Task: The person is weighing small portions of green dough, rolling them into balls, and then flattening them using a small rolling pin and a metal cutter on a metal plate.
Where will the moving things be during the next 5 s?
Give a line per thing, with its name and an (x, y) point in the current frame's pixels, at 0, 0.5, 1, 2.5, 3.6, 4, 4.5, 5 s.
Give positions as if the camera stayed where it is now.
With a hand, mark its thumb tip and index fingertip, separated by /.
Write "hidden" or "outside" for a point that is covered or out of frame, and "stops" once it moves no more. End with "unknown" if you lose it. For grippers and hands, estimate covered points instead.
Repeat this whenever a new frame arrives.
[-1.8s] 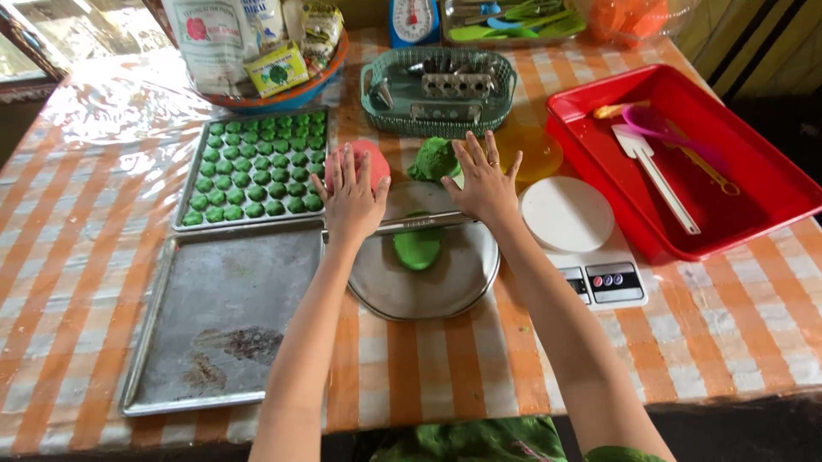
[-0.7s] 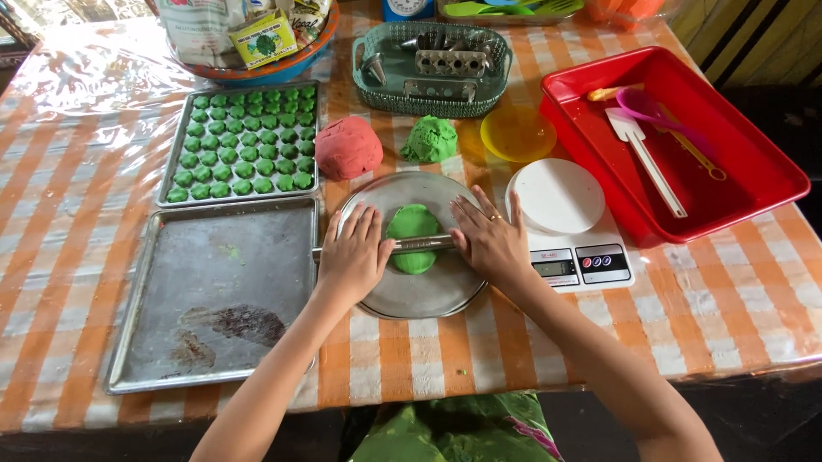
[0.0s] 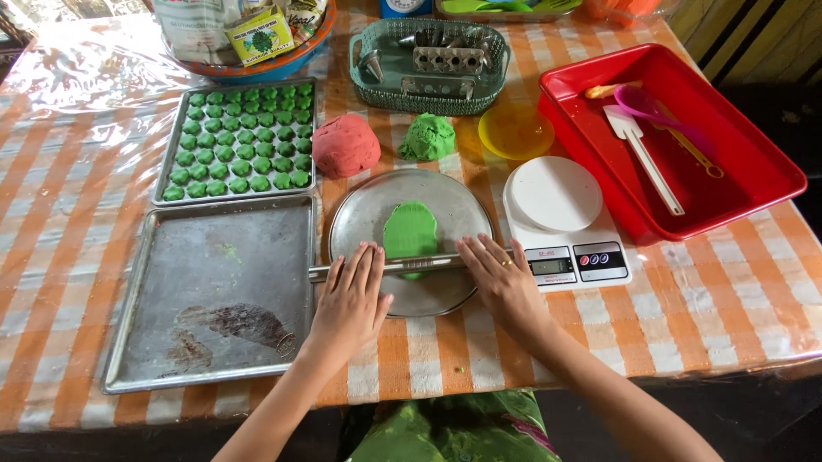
steel rolling pin: (406, 266) (413, 286) (404, 312) (409, 303) (411, 211) (412, 224) (411, 231) (413, 257)
flattened green dough piece: (410, 239) (411, 240) (408, 243) (406, 222) (409, 232) (411, 232) (410, 232) (412, 240)
left hand: (390, 296)/(381, 254) (400, 312)/(387, 270) (411, 211)/(418, 194) (370, 217)/(365, 196) (392, 297)/(373, 204) (381, 303)/(371, 225) (380, 296)/(375, 227) (382, 306)/(377, 255)
right hand: (477, 274)/(458, 245) (470, 296)/(461, 268) (476, 298)/(459, 284) (472, 295)/(473, 278) (432, 256)/(444, 196) (440, 290)/(447, 211) (451, 300)/(446, 213) (454, 301)/(449, 239)

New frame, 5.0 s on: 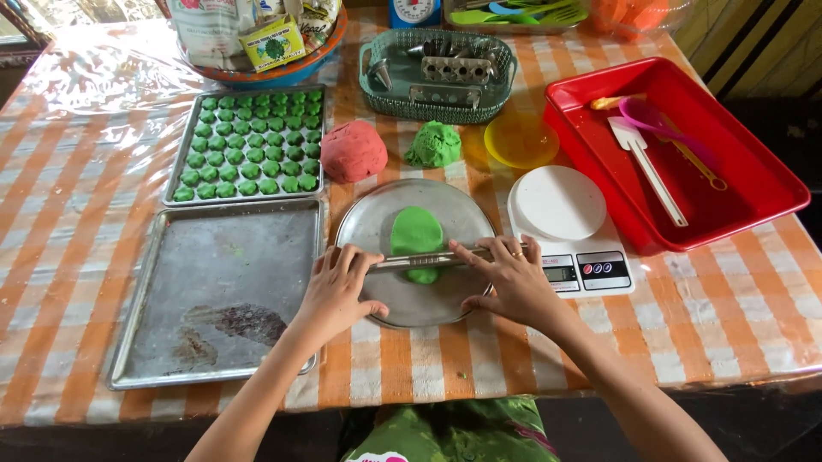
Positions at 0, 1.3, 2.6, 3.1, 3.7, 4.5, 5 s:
steel rolling pin: (419, 261) (416, 252) (415, 236) (414, 256) (420, 282) (407, 317) (405, 317)
flattened green dough piece: (417, 244) (417, 249) (413, 237) (414, 240) (416, 239) (413, 248) (424, 203)
left hand: (386, 309)/(383, 258) (422, 265)/(383, 222) (391, 225)/(378, 208) (387, 275)/(382, 240) (391, 269)/(391, 244) (418, 221)/(416, 207) (422, 179)/(429, 173)
right hand: (459, 305)/(455, 244) (436, 251)/(450, 207) (439, 222)/(449, 187) (455, 266)/(453, 227) (476, 307)/(462, 276) (487, 316)/(460, 296) (483, 316)/(460, 298)

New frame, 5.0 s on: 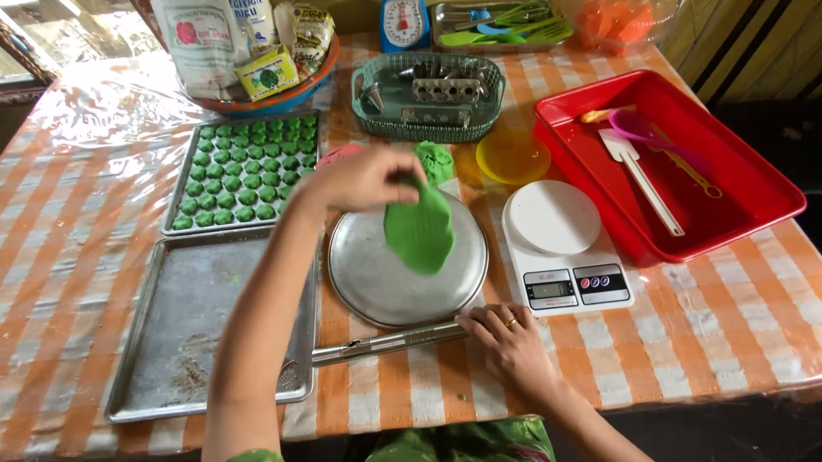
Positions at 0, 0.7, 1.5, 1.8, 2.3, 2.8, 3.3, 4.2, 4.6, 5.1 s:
steel rolling pin: (405, 339) (422, 345) (501, 251) (514, 255) (502, 259) (442, 229) (422, 226) (423, 278) (424, 286) (426, 299)
flattened green dough piece: (419, 225) (408, 236) (425, 245) (425, 234) (422, 248) (419, 253) (421, 249) (423, 271) stops
left hand: (415, 202)/(422, 195) (384, 226)/(382, 202) (428, 220)/(423, 205) (431, 226)/(436, 210) (420, 222)/(413, 195) (381, 236)/(381, 227) (407, 268)/(391, 204) (384, 357)/(385, 278) (383, 370)/(384, 287) (384, 368)/(384, 295)
right hand: (483, 335)/(459, 318) (501, 333)/(477, 313) (497, 311)/(493, 298) (506, 307)/(500, 299) (503, 311)/(495, 305) (492, 269)/(487, 243) (448, 255)/(454, 225) (460, 361)/(457, 267) (479, 370)/(465, 280) (479, 369)/(465, 291)

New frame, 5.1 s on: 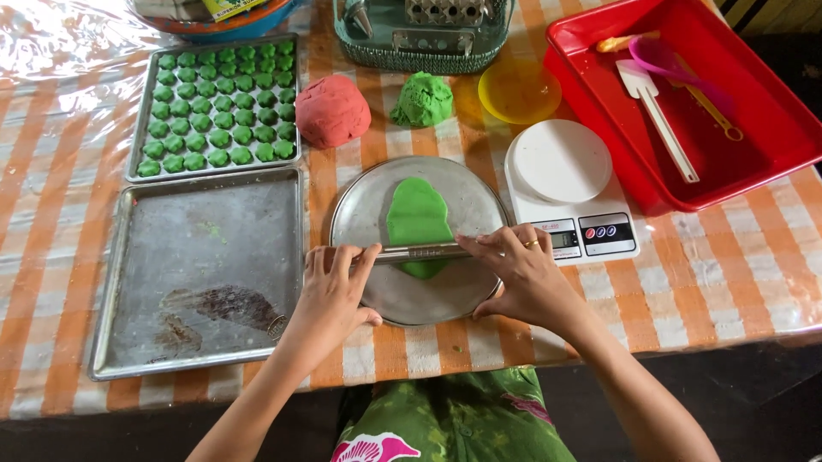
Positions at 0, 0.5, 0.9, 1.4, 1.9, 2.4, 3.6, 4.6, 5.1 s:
steel rolling pin: (420, 252) (421, 266) (419, 279) (428, 292) (668, 232) (631, 96) (624, 115) (634, 121) (634, 121)
flattened green dough piece: (419, 227) (419, 230) (420, 257) stops
rectangular metal cutter with black handle: (432, 41) (432, 41) (432, 41) (432, 41) (432, 41) (432, 41) (419, 230) (422, 228) (421, 246)
left hand: (377, 321)/(375, 247) (380, 319)/(378, 273) (379, 323)/(378, 277) (437, 218)/(423, 183) (463, 230)/(437, 181) (462, 189)/(452, 151) (421, 215)/(420, 221) (425, 208)/(407, 189) (478, 246)/(451, 251)
right hand: (474, 322)/(462, 243) (473, 312)/(466, 268) (476, 310)/(467, 273) (512, 326)/(467, 297) (707, 326)/(724, 280) (661, 151)/(662, 117) (655, 149)/(648, 140) (607, 111)/(600, 92) (357, 192)/(357, 201)

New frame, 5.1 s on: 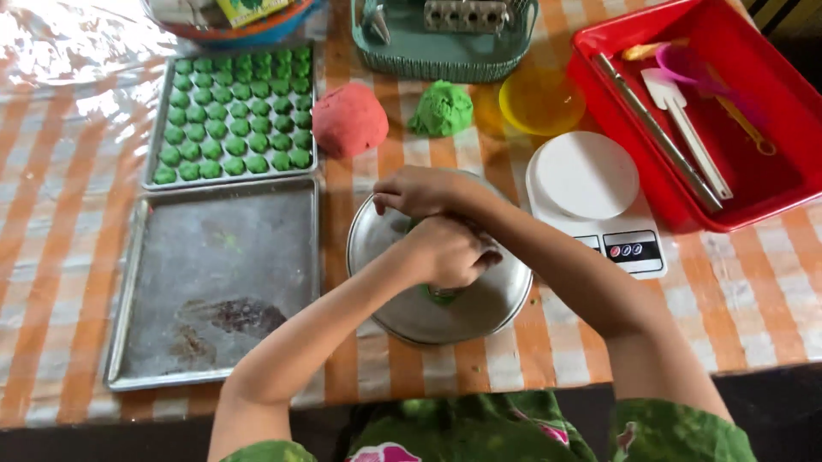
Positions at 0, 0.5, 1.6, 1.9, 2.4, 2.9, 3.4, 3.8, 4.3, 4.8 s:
small green dough scrap: hidden hidden hidden hidden hidden hidden hidden (472, 184) (463, 106) hidden
left hand: (499, 259)/(470, 263) (496, 244)/(480, 245) (462, 232)/(521, 197) (464, 235)/(523, 200) (463, 231)/(523, 199) (470, 231)/(518, 203) (465, 230)/(518, 204) (470, 231)/(495, 232) (473, 238)/(481, 252) (472, 234)/(493, 230)
right hand: (375, 200)/(374, 209) (401, 164)/(391, 156) (481, 247)/(485, 228) (458, 259)/(461, 222) (477, 226)/(486, 205) (452, 255)/(453, 224) (455, 225)/(454, 203) (479, 191)/(460, 184) (469, 127)/(459, 102) (483, 127)/(448, 87)

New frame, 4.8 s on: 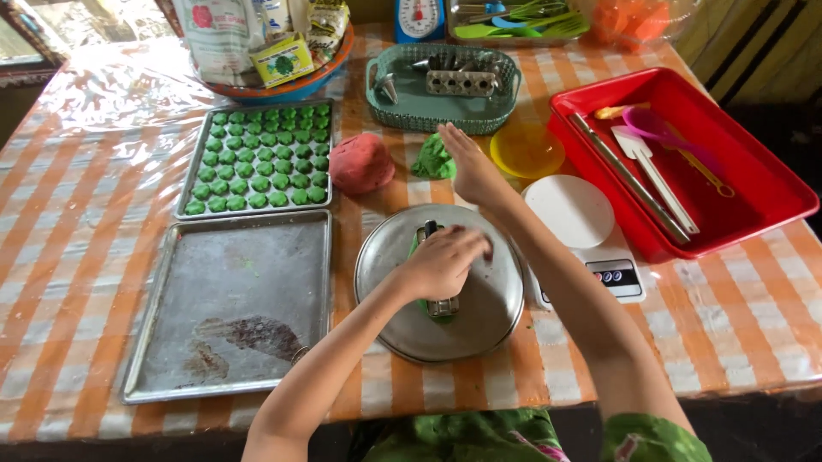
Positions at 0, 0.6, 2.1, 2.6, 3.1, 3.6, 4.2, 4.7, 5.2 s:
green dough strip: hidden hidden (384, 215) (434, 55) (435, 159) stops
green dough strip: hidden hidden hidden (409, 250) (409, 250) (409, 250) (409, 257) (409, 265) (435, 354)
left hand: (463, 262)/(482, 259) (487, 262)/(493, 238) (493, 279)/(482, 254) (491, 279)/(484, 265) (488, 280)/(483, 262) (478, 276)/(480, 272) (416, 272)/(411, 230) (400, 257)/(406, 257) (433, 358)/(435, 352)
right hand: (474, 174)/(443, 140) (457, 253)/(447, 223) (378, 191)/(368, 179) (457, 52)/(453, 34) (455, 143)/(446, 128) (430, 233)/(411, 231) (433, 251)/(416, 203) (433, 249)/(417, 207) (435, 248)/(419, 213)

